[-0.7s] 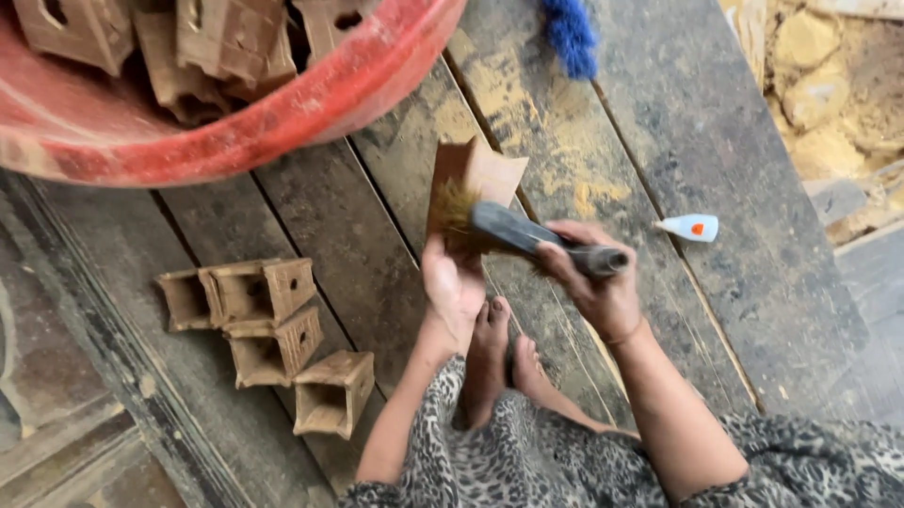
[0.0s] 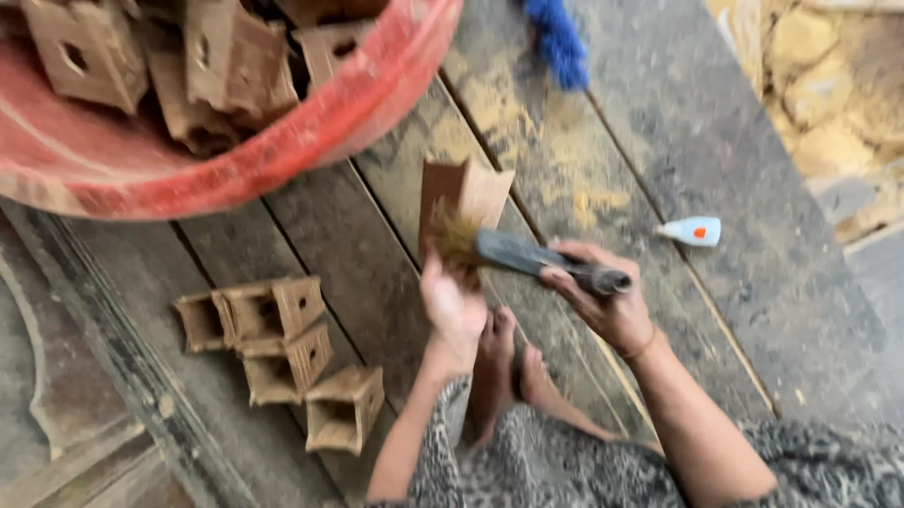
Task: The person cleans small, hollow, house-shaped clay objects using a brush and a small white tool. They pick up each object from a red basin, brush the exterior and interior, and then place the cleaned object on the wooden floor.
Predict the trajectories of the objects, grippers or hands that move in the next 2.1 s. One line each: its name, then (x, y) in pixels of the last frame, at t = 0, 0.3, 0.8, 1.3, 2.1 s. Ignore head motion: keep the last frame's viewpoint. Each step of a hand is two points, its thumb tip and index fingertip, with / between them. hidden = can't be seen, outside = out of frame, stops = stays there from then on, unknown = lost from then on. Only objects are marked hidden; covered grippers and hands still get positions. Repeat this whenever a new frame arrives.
hollow house-shaped clay piece: (463, 209) (442, 207) (447, 206) (457, 205) (533, 278)
dark-handled bristle brush: (523, 257) (595, 200) (578, 206) (550, 213) (517, 223)
left hand: (426, 238)/(444, 231) (466, 252)/(462, 262) (443, 256)/(462, 265) (423, 272)/(448, 232) (530, 292)/(506, 280)
right hand: (559, 273)/(569, 251) (602, 211)/(609, 198) (581, 211)/(601, 214) (548, 232)/(555, 222) (552, 227)/(545, 241)

